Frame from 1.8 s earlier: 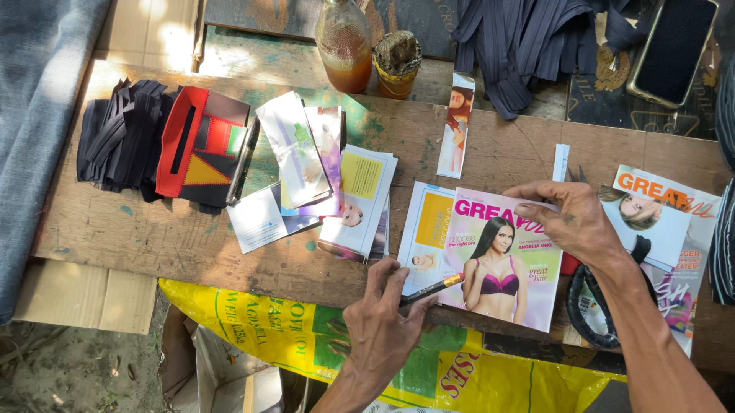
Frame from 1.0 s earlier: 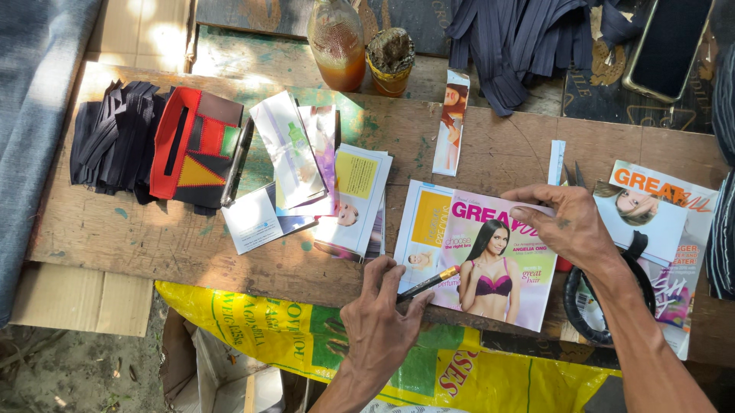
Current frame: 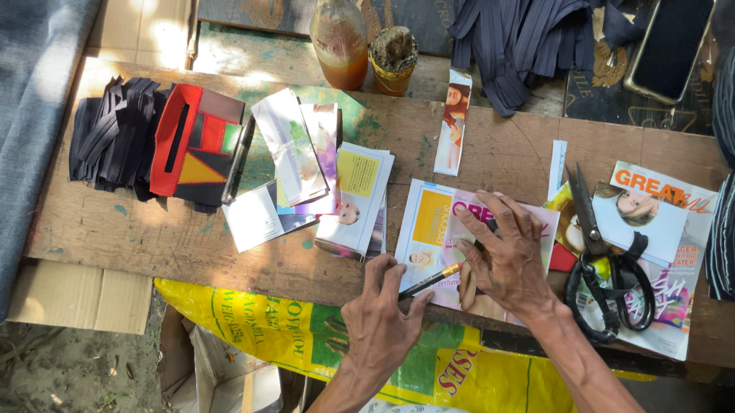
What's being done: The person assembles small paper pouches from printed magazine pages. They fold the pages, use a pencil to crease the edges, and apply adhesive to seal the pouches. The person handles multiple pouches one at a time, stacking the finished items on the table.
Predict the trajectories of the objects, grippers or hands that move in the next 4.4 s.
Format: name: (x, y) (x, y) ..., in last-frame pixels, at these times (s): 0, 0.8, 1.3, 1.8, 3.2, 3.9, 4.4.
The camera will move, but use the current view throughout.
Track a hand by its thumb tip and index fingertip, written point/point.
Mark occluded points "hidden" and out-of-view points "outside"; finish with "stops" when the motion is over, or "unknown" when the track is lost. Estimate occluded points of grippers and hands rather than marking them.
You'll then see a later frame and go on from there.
black pencil with gold end: (428, 281) (419, 275) (418, 274) (390, 263) (392, 260) (394, 262) (414, 213)
left hand: (428, 298)/(401, 270) (421, 298)/(401, 266) (417, 299)/(400, 268) (403, 280)/(385, 294) (396, 278)/(383, 292) (400, 279)/(382, 290) (444, 208)/(441, 196)
right hand: (461, 247)/(461, 212) (440, 309)/(456, 220) (441, 305)/(458, 220) (440, 305)/(458, 218) (438, 298)/(462, 215) (436, 299)/(461, 213) (442, 285)/(459, 204)

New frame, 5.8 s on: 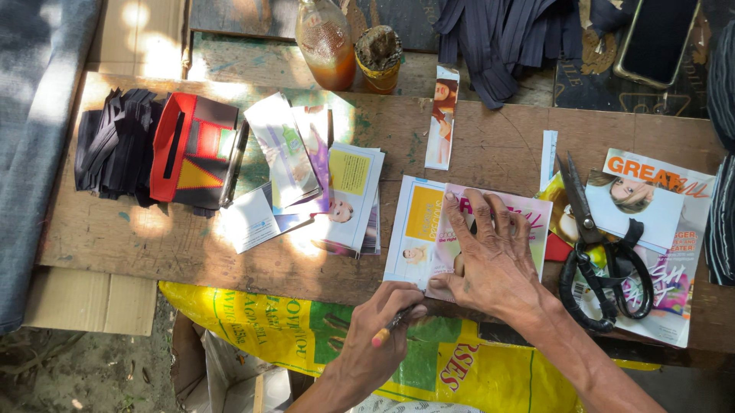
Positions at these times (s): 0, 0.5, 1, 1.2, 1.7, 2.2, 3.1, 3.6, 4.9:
black pencil with gold end: (394, 324) (418, 227) (399, 295) (378, 299) (379, 266) (403, 235) (363, 237) (311, 219) (371, 214)
pink GREATfull magazine: (489, 248) (488, 250) (490, 247) (491, 258) (495, 298) (494, 314) (546, 282) stops
paper pouch with orange panel: (417, 233) (417, 233) (417, 233) (417, 233) (417, 233) (417, 233) (451, 236) stops
paper pouch with yellow panel and face: (350, 196) (350, 196) (350, 196) (350, 196) (350, 196) (350, 196) (350, 196) (343, 204) (393, 241)
left hand: (421, 310)/(418, 299) (428, 222)/(433, 211) (425, 278)/(425, 270) (391, 325)/(384, 322) (390, 287)/(377, 293) (412, 263)/(383, 244) (390, 246)/(372, 235) (331, 235)/(319, 227) (383, 238)/(381, 243)
right hand: (438, 283)/(452, 197) (436, 286)/(445, 199) (440, 278)/(451, 201) (452, 281)/(458, 196) (519, 224)/(518, 218) (496, 293)/(525, 223) (454, 250)/(475, 203) (367, 184)/(377, 166) (451, 253)/(444, 165)

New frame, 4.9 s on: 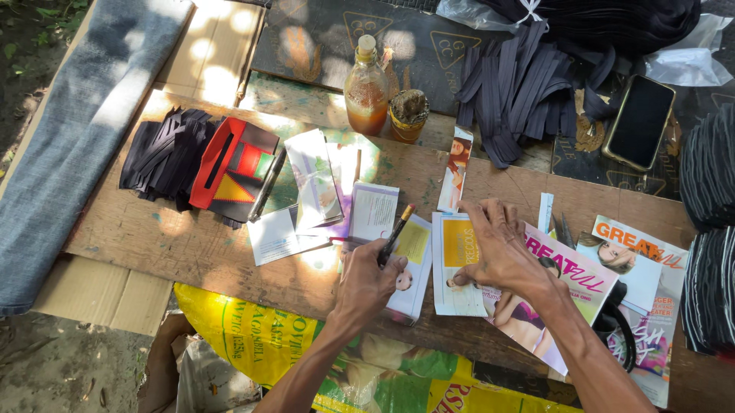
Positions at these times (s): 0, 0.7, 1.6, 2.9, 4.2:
black pencil with gold end: (394, 235) (395, 228) (402, 271) (419, 274) (387, 250)
pink GREATfull magazine: (549, 296) (549, 296) (549, 296) (549, 296) (487, 299)
paper pouch with orange panel: (459, 264) (539, 198) (535, 185) stops
paper pouch with yellow panel and face: (407, 266) (426, 267) (434, 278) (446, 301) (417, 279)
left hand: (403, 257)/(399, 263) (415, 253)/(414, 256) (419, 308)/(413, 300) (431, 290)/(432, 291) (398, 272)/(395, 258)
right hand: (458, 284)/(461, 205) (561, 160)/(571, 142) (495, 302)/(496, 279) (466, 260)/(468, 249) (531, 297)/(534, 283)

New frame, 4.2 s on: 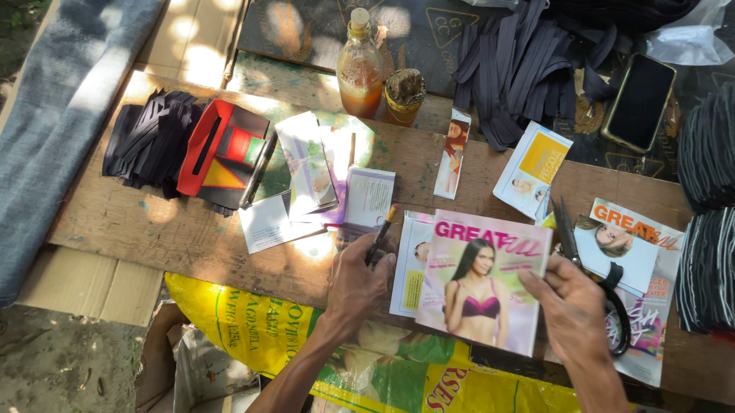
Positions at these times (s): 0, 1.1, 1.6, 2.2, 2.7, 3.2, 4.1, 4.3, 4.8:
black pencil with gold end: (380, 235) (415, 228) (415, 227) (415, 226) (413, 226) (415, 230) (417, 257) (417, 256) (364, 210)
pink GREATfull magazine: (483, 282) (469, 267) (467, 265) (466, 259) (464, 261) (463, 260) (463, 266) (462, 266) (468, 262)
paper pouch with yellow panel and face: (411, 264) (406, 254) (405, 253) (406, 254) (405, 252) (405, 253) (408, 246) (407, 245) (412, 253)
left hand: (392, 257)/(389, 242) (421, 263)/(408, 232) (421, 261)/(406, 230) (420, 262)/(407, 231) (414, 267)/(406, 232) (416, 266)/(406, 242) (414, 281)/(405, 291) (413, 282)/(403, 292) (380, 224)/(386, 228)
right hand: (525, 277)/(527, 264) (502, 260)/(505, 251) (501, 258)/(506, 244) (432, 283)/(430, 222) (435, 283)/(433, 218) (435, 282)/(432, 216) (443, 277)/(431, 220) (444, 279)/(431, 221) (437, 284)/(430, 216)

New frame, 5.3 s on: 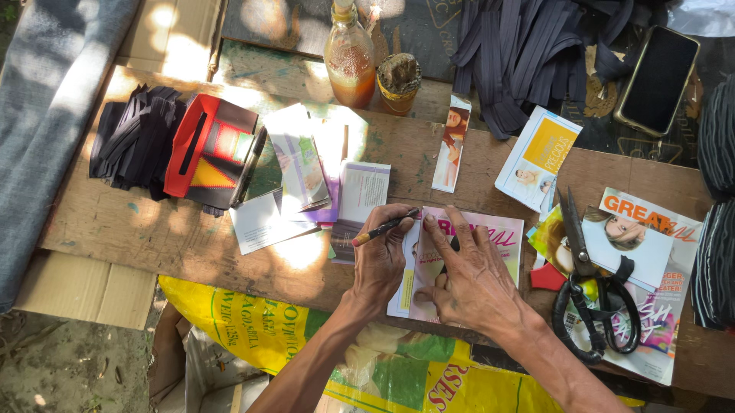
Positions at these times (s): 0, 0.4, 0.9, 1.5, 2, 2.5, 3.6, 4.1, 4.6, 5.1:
black pencil with gold end: (385, 227) (399, 238) (394, 290) (392, 333) (409, 238) (398, 267) (406, 240) (420, 237) (425, 239) (426, 240)
pink GREATfull magazine: (467, 270) (467, 270) (470, 267) (470, 270) (467, 269) (466, 273) (489, 272) stops
left hand: (406, 218)/(405, 210) (415, 229)/(415, 218) (411, 272)/(411, 262) (404, 322)/(405, 314) (412, 235)/(420, 219) (396, 294)/(398, 283) (418, 271)/(404, 242) (434, 278)/(402, 244) stops
right hand: (433, 289)/(429, 213) (431, 301)/(430, 215) (427, 295)/(430, 213) (421, 301)/(429, 213) (438, 290)/(431, 217) (432, 292)/(434, 220) (503, 230)/(503, 219) stops

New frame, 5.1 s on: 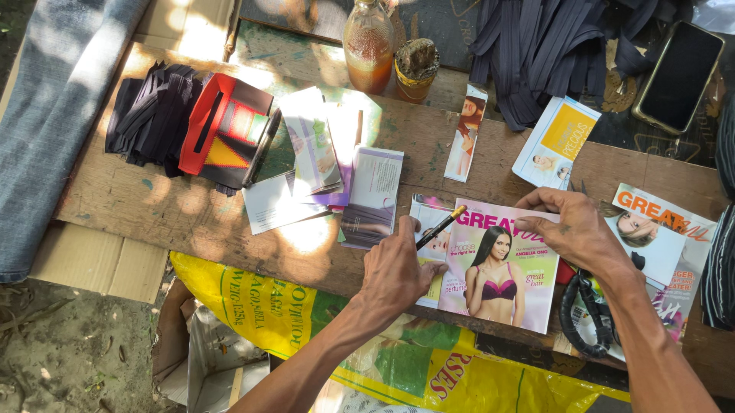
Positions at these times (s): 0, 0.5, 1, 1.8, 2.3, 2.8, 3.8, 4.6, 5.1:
black pencil with gold end: (438, 228) (438, 229) (438, 229) (391, 200) (432, 218) (421, 327) (424, 303) (419, 203) (370, 202)
pink GREATfull magazine: (501, 265) (500, 264) (499, 265) (499, 264) (500, 264) (502, 260) (501, 260) (503, 276) (495, 279)
paper pouch with yellow panel and face: (431, 250) (432, 249) (431, 250) (439, 249) (439, 249) (439, 249) (439, 249) (433, 259) (554, 169)
left hand: (445, 270)/(414, 232) (444, 266)/(413, 229) (444, 268)/(413, 229) (419, 212)/(423, 213) (443, 217)/(449, 201) (429, 320)/(441, 302) (429, 308)/(444, 270) (422, 225)/(412, 227) (395, 228)/(386, 214)
right hand: (517, 226)/(520, 214) (457, 259)/(475, 199) (457, 261)/(473, 203) (445, 290)/(457, 209) (448, 297)/(458, 213) (453, 289)/(463, 210) (461, 283)/(464, 211) (468, 298)/(494, 207) (561, 151)/(568, 140)

